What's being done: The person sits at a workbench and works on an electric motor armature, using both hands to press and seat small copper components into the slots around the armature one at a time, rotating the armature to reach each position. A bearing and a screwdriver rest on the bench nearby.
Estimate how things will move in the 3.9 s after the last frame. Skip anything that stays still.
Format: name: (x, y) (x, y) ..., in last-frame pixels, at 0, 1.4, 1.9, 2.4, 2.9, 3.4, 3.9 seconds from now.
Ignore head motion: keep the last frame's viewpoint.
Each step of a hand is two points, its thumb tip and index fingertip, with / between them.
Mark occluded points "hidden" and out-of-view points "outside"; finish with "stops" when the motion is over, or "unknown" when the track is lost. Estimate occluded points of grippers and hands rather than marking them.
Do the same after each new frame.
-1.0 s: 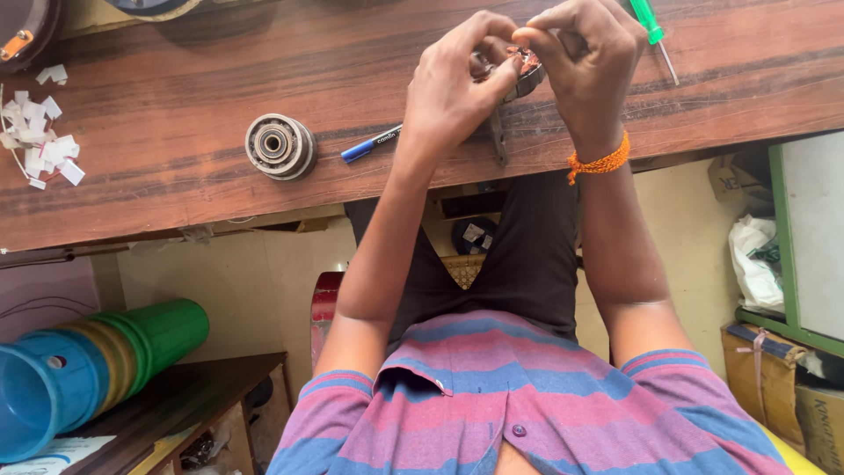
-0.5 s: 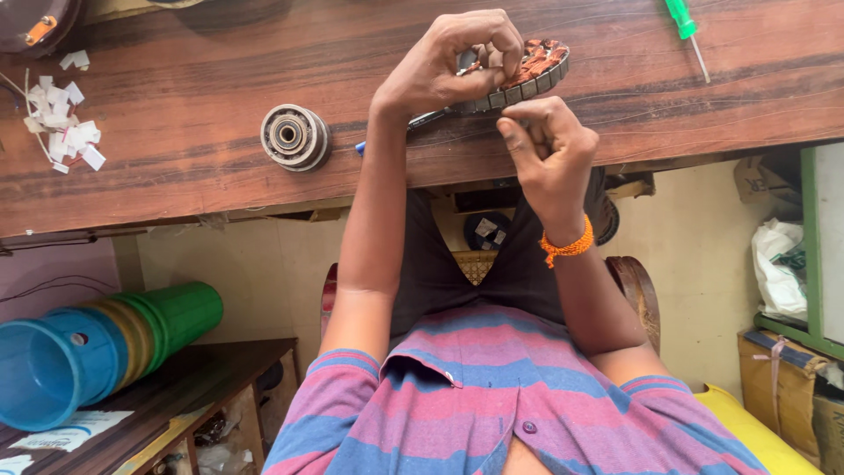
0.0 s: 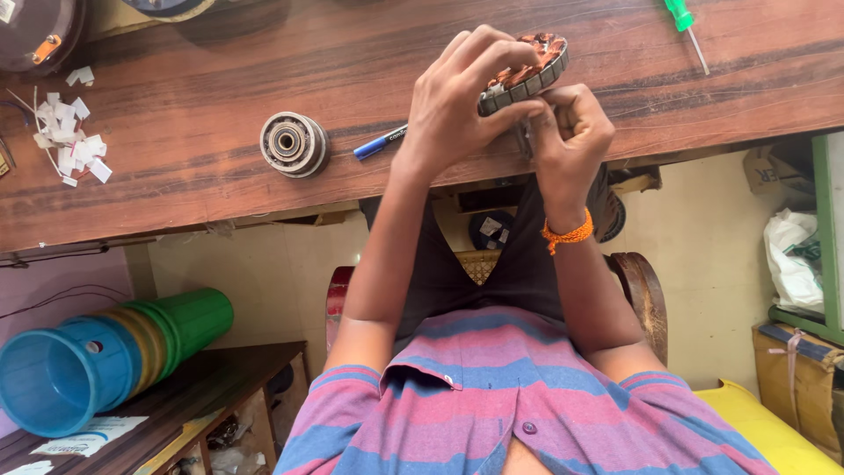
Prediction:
left hand: (543, 108)/(526, 58) (489, 76)/(490, 71) (518, 122)/(516, 61) (521, 106)/(512, 76) (524, 104)/(514, 75) stops
right hand: (534, 96)/(542, 107) (511, 109)/(527, 115) (537, 102)/(547, 115) (546, 96)/(556, 100) (533, 61)/(548, 58) (536, 59)/(554, 61) (529, 49)/(538, 47)

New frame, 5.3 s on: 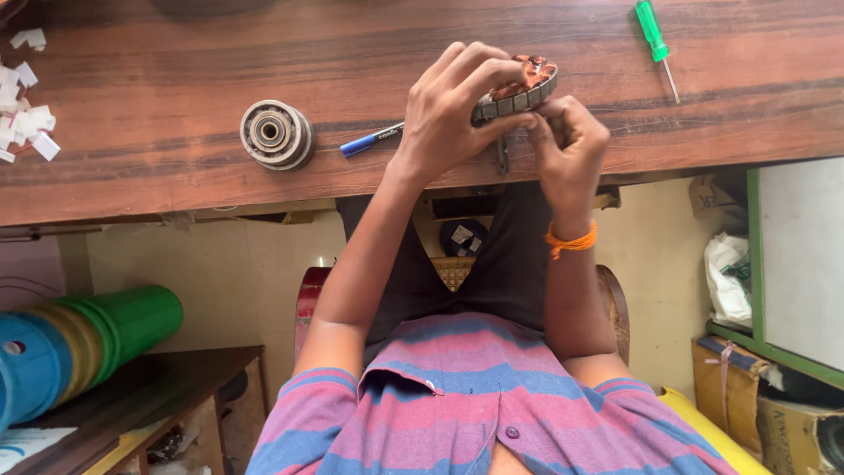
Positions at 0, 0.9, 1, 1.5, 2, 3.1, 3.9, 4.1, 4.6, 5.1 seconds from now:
left hand: (534, 118)/(518, 74) (520, 74)/(516, 38) (530, 57)/(535, 35) (529, 92)/(525, 65) (507, 94)/(509, 76) (531, 111)/(517, 80) (529, 67)/(529, 65) (503, 83)/(505, 75) (515, 135)/(512, 60) (513, 114)/(513, 78)
right hand: (530, 112)/(537, 123) (521, 37)/(548, 34) (527, 28)/(554, 30) (532, 63)/(549, 75) (505, 131)/(518, 134) (553, 98)/(555, 101) (533, 46)/(554, 56) (526, 100)/(531, 110) (525, 115)/(528, 120) (553, 121)/(557, 121)

